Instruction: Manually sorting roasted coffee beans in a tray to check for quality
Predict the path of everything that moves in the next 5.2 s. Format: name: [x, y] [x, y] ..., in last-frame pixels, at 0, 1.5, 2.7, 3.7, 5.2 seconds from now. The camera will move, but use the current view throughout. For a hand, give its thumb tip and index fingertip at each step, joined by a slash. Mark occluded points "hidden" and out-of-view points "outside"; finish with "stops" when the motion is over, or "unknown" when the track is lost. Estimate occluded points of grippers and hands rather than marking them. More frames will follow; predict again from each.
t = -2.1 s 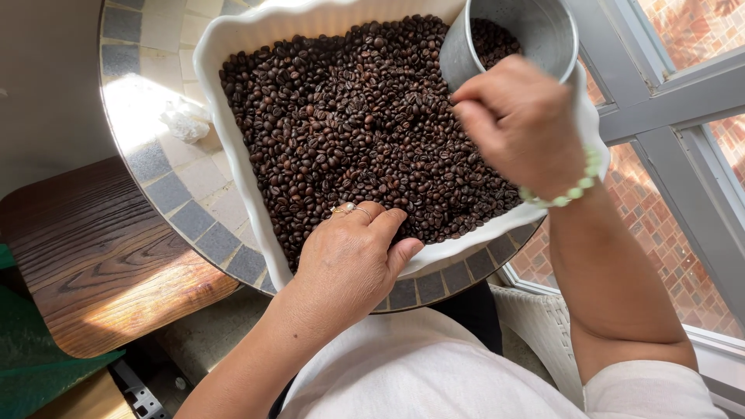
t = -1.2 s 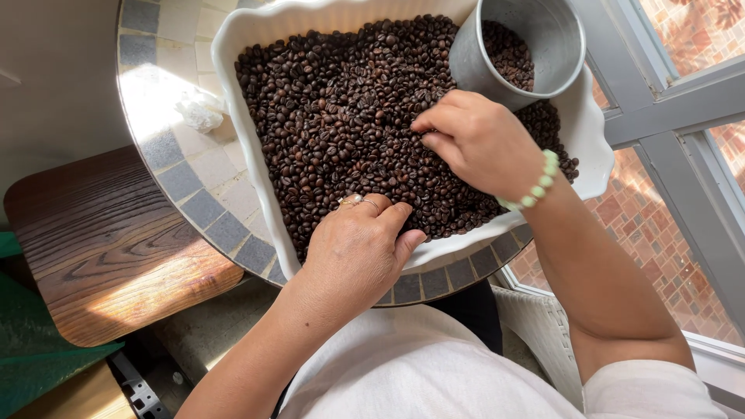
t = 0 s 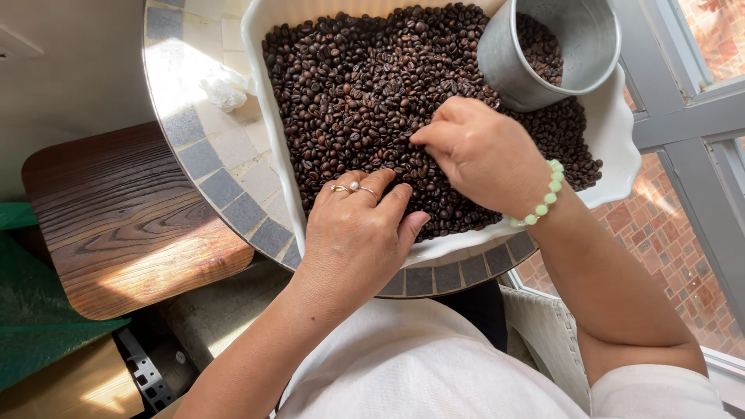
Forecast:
left hand: [423, 213]/[406, 193] [418, 214]/[394, 198] [416, 216]/[390, 200] [417, 219]/[391, 197] [422, 225]/[394, 204]
right hand: [426, 141]/[414, 141] [418, 133]/[406, 124] [396, 141]/[386, 138] [360, 140]/[347, 124] [330, 159]/[315, 150]

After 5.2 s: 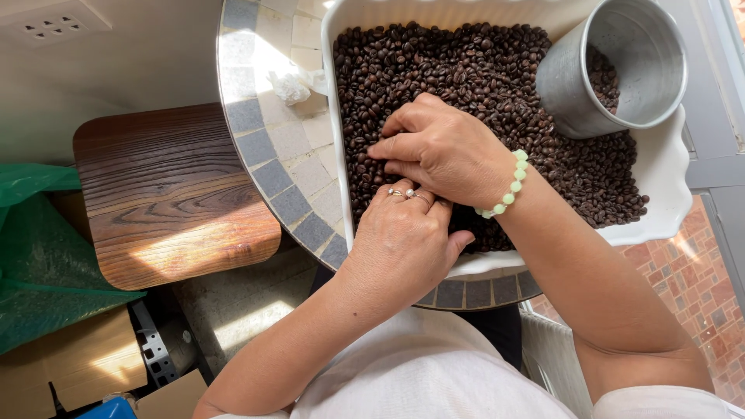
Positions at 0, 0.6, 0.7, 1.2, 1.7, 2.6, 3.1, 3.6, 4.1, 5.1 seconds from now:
roasted coffee beans: [460, 128] [448, 130] [449, 131] [448, 131] [445, 131] [449, 132] [449, 131] [448, 131] [446, 131] [453, 130]
left hand: [466, 237]/[442, 214] [470, 236]/[448, 197] [469, 237]/[447, 198] [469, 237]/[448, 196] [469, 236]/[448, 197] [471, 242]/[453, 198] [471, 234]/[437, 238] [467, 237]/[437, 228] [467, 235]/[439, 204] [466, 237]/[445, 222]
right hand: [384, 162]/[372, 152] [470, 101]/[461, 95] [468, 104]/[462, 92] [440, 127]/[440, 119] [439, 118]/[434, 112] [479, 94]/[461, 92] [481, 99]/[470, 97] [452, 132]/[442, 130] [450, 119]/[449, 116] [398, 166]/[396, 170]

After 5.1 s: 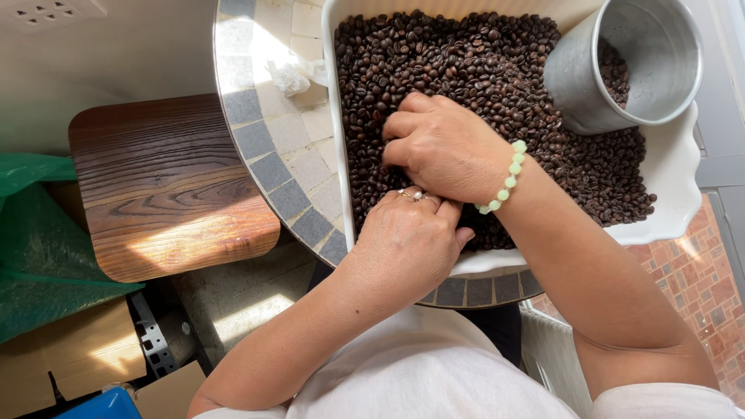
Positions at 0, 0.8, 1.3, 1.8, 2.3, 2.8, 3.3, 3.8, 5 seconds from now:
roasted coffee beans: [456, 122] [453, 123] [452, 123] [457, 125] [440, 144] [400, 165] [452, 131] [462, 135] [459, 128]
left hand: [468, 232]/[447, 217] [473, 233]/[460, 201] [466, 228]/[451, 201] [464, 229]/[441, 207] [437, 244]/[420, 218] [404, 259]/[382, 229] [458, 242]/[418, 239] [444, 233]/[412, 218] [440, 225]/[415, 213]
right hand: [399, 159]/[398, 163] [485, 78]/[471, 61] [450, 98]/[449, 96] [401, 107]/[399, 112] [362, 138]/[378, 148] [402, 214]/[402, 198] [486, 195]/[462, 171] [514, 241]/[491, 232] [470, 227]/[462, 226]

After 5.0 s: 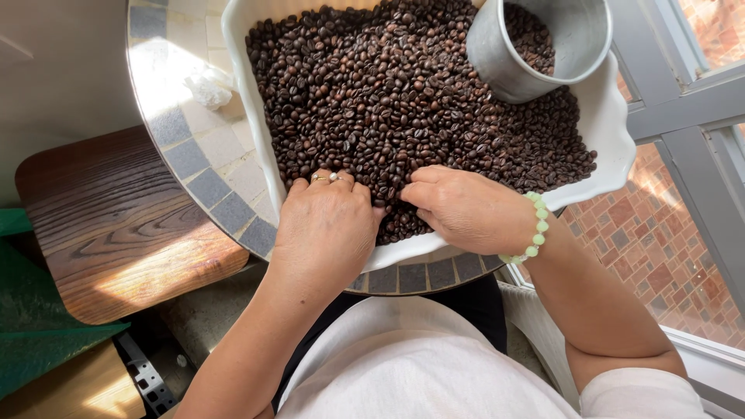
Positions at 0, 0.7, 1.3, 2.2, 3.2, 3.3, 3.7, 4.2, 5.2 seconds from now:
roasted coffee beans: [390, 114] [394, 111] [411, 131] [403, 133] [400, 136] [400, 135] [400, 134] [397, 132] [398, 125]
left hand: [381, 210]/[357, 203] [374, 207]/[355, 198] [365, 177]/[346, 179] [357, 173]/[349, 186] [357, 181]/[347, 189] [357, 181]/[347, 188] [357, 181]/[347, 185] [347, 179]/[342, 186] [366, 164]/[352, 114]
right hand: [414, 209]/[408, 209] [392, 186]/[389, 180] [212, 329]/[195, 322] [417, 117]/[407, 46] [398, 52]/[373, 33] [399, 52]/[374, 40] [396, 55]/[372, 51] [392, 56]/[369, 56] [510, 162]/[498, 118]

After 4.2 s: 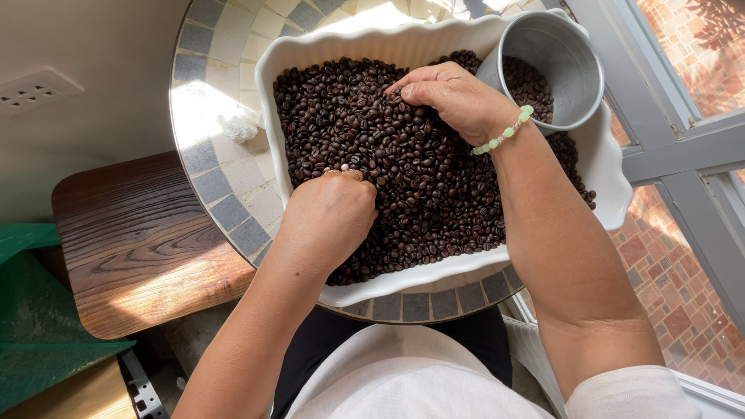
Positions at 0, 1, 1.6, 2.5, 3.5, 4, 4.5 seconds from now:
left hand: [361, 205]/[357, 211] [380, 191]/[370, 146] [381, 202]/[369, 155] [351, 198]/[368, 152] [363, 195]/[378, 145] [363, 194]/[378, 145] [355, 194]/[376, 144]
right hand: [407, 97]/[386, 96] [514, 194]/[504, 153] [490, 210]/[497, 196] [440, 198]/[411, 154] [396, 147]/[389, 137] [388, 141]/[381, 135] [515, 73]/[505, 78]

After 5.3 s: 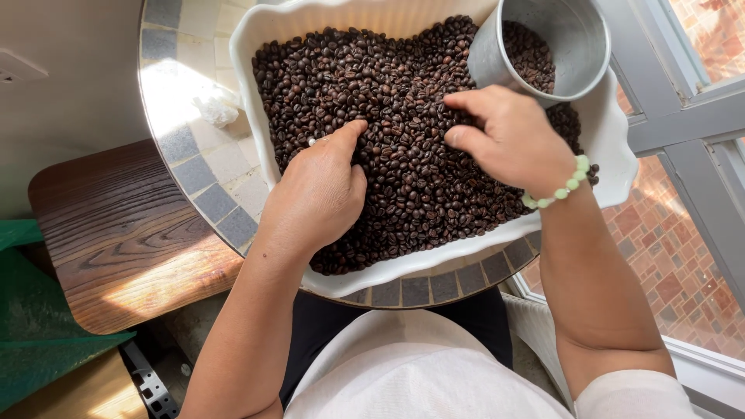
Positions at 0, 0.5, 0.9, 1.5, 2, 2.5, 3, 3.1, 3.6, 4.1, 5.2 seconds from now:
left hand: [352, 167]/[360, 122] [357, 165]/[358, 116] [357, 155]/[360, 114] [356, 148]/[360, 117] [392, 162]/[361, 120] [389, 173]/[368, 115] [406, 214]/[408, 211] [384, 207]/[386, 214] [379, 188]/[376, 190] [370, 191]/[378, 168] [363, 171]/[375, 163]
right hand: [451, 125]/[442, 99] [447, 153]/[439, 106] [434, 159]/[410, 108] [511, 159]/[486, 121] [518, 187]/[516, 136] [504, 189]/[487, 142] [487, 186]/[456, 145] [492, 181]/[461, 146] [447, 176]/[437, 161] [439, 160]/[422, 141] [458, 176]/[449, 175]

